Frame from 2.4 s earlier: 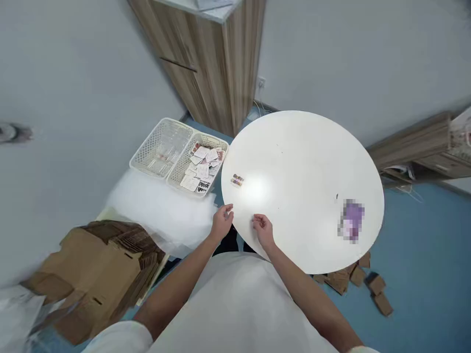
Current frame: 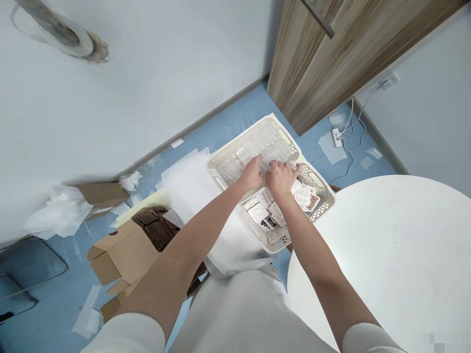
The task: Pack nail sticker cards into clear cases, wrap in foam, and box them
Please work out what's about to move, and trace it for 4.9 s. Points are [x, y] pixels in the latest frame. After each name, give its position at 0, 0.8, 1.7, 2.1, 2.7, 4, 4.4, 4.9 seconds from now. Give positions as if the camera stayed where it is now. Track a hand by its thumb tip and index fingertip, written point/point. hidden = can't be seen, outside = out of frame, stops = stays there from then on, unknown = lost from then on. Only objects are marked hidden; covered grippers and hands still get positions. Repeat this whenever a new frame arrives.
clear hinged plastic case: [269, 162] [236, 223] outside outside outside outside outside outside
left hand: [260, 174]/[265, 155] [235, 221]/[231, 206] outside/[323, 350] outside outside outside outside outside
right hand: [272, 171]/[270, 168] [251, 225]/[251, 213] outside outside outside outside outside outside

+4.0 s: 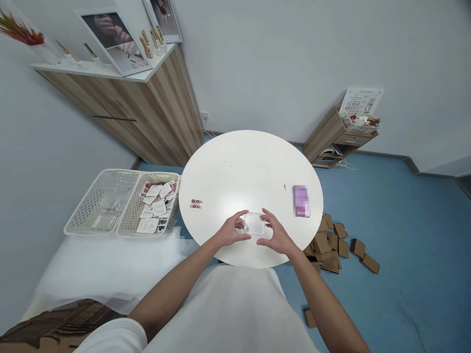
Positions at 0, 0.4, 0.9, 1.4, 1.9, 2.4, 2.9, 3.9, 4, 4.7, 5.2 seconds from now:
clear hinged plastic case: [254, 224] [256, 225] [259, 226] [257, 226] [256, 225] [251, 227] [252, 223] [252, 207] stops
left hand: [251, 238]/[250, 212] [253, 240]/[252, 213] [256, 241]/[254, 214] [250, 236]/[246, 213] [248, 243]/[248, 226] [245, 239]/[242, 228] [246, 241]/[243, 228] [248, 227]/[244, 212] [248, 227]/[243, 212] [207, 246]/[208, 233] [186, 226]/[187, 214]
right hand: [259, 242]/[261, 218] [261, 240]/[261, 224] [262, 242]/[264, 226] [262, 240]/[263, 224] [266, 219]/[261, 214] [258, 240]/[259, 229] [257, 239]/[260, 229] [258, 224]/[259, 213] [257, 224]/[260, 213] [248, 234]/[262, 225] [211, 228]/[218, 213]

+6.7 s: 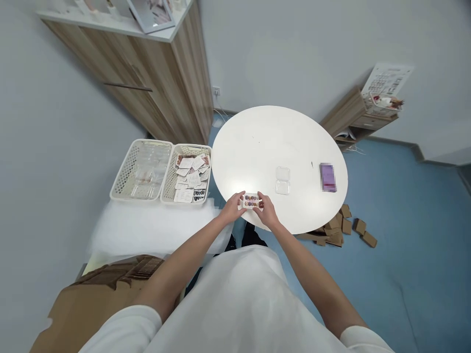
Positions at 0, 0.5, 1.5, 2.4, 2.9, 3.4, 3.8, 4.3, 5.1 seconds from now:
clear hinged plastic case: [283, 180] [283, 180] [282, 180] [282, 196] [282, 206] [291, 202] [302, 198] [298, 196] [234, 179]
nail sticker card: [251, 201] [281, 198] [282, 187] [281, 203] [282, 207] [290, 203] [302, 198] [298, 196] [234, 179]
left hand: [246, 209]/[246, 192] [274, 205]/[277, 190] [277, 195]/[272, 182] [274, 202]/[273, 199] [272, 203]/[274, 199] [281, 204]/[281, 205] [297, 203]/[294, 204] [293, 201]/[287, 197] [233, 183]/[226, 178]
right hand: [255, 207]/[258, 192] [283, 207]/[285, 191] [286, 195]/[287, 182] [292, 195]/[286, 189] [304, 197]/[288, 195] [296, 203]/[298, 190] [310, 202]/[307, 195] [305, 201]/[304, 195] [239, 187]/[242, 176]

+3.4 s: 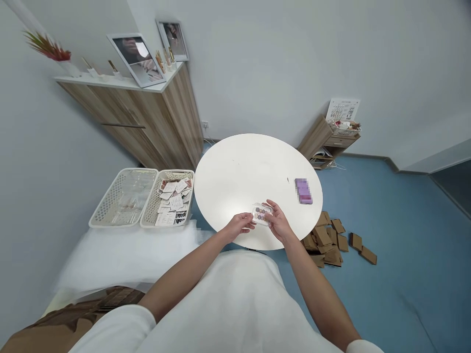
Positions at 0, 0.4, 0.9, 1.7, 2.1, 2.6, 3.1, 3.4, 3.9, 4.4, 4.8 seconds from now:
clear hinged plastic case: [262, 214] [273, 210] [272, 209] [213, 198] [209, 192] stops
nail sticker card: [261, 215] [273, 210] [272, 209] [214, 198] [209, 193] stops
left hand: [252, 216]/[255, 218] [268, 215]/[268, 217] [267, 214]/[264, 212] [213, 203]/[207, 198] [211, 199]/[204, 193] [210, 201]/[203, 193] [211, 205]/[199, 198] [219, 216]/[212, 210] [206, 244]/[203, 239] outside/[117, 348] outside
right hand: [266, 214]/[268, 202] [280, 213]/[279, 208] [278, 213]/[279, 208] [218, 205]/[223, 195] [212, 199]/[217, 190] [210, 202]/[219, 189] [214, 209]/[222, 195] [230, 215]/[230, 208] [217, 240]/[214, 236] [144, 315]/[132, 306] [130, 314]/[118, 307]

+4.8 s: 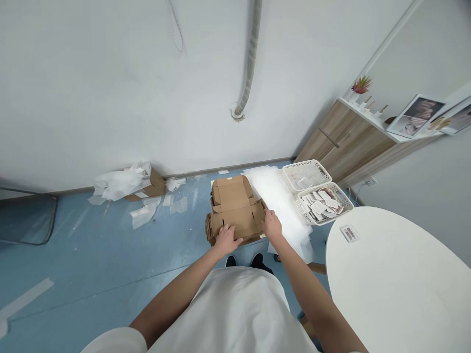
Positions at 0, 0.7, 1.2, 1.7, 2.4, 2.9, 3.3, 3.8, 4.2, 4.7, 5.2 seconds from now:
white foam sheet: [278, 204] [278, 204] [278, 204] [278, 204] [287, 203] [285, 211] [290, 214] [299, 217] [345, 255] [398, 292] [379, 298]
left hand: [242, 240]/[236, 228] [246, 234]/[241, 228] [285, 228]/[286, 221] [290, 223]/[284, 220] [293, 211]/[291, 212] [285, 219]/[284, 220] [278, 215]/[274, 214] [303, 228]/[287, 209] [339, 261]/[341, 247] [369, 297]/[370, 285] [365, 285]/[363, 271]
right hand: [264, 222]/[264, 213] [264, 215]/[263, 213] [286, 221]/[287, 215] [290, 215]/[287, 217] [309, 214]/[304, 217] [303, 215]/[304, 218] [312, 216]/[311, 218] [328, 222]/[326, 223] [393, 274]/[383, 266] [451, 339]/[453, 333] [375, 334]/[383, 321]

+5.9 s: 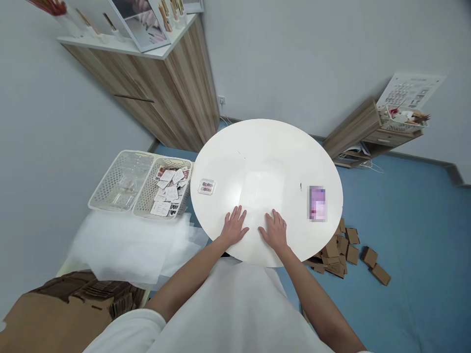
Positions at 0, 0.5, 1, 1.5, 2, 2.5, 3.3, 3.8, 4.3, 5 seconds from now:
clear hinged plastic case: [207, 186] [207, 187] [224, 191] [259, 212] [258, 218] [258, 218] [258, 218] [258, 218] [255, 222] [255, 228]
nail sticker card: [207, 186] [206, 187] [223, 192] [259, 212] [258, 218] [258, 218] [258, 218] [258, 218] [255, 223] hidden
white foam sheet: [259, 203] [259, 203] [259, 203] [259, 203] [259, 203] [259, 207] [258, 204] [259, 204] [258, 205] [257, 212]
left hand: [247, 227]/[247, 211] [205, 194]/[199, 186] [218, 202]/[218, 193] [250, 223]/[253, 213] [250, 232]/[252, 219] [238, 237]/[245, 234] [236, 219]/[235, 212] [238, 221]/[245, 216] [249, 236]/[250, 229] [250, 230]/[251, 225]
right hand: [261, 227]/[265, 215] [215, 203]/[219, 190] [226, 210]/[229, 195] [265, 231]/[263, 218] [264, 240]/[263, 229] [263, 239]/[261, 237] [274, 228]/[272, 232] [271, 230]/[263, 224] [260, 236]/[260, 229] [263, 233]/[262, 231]

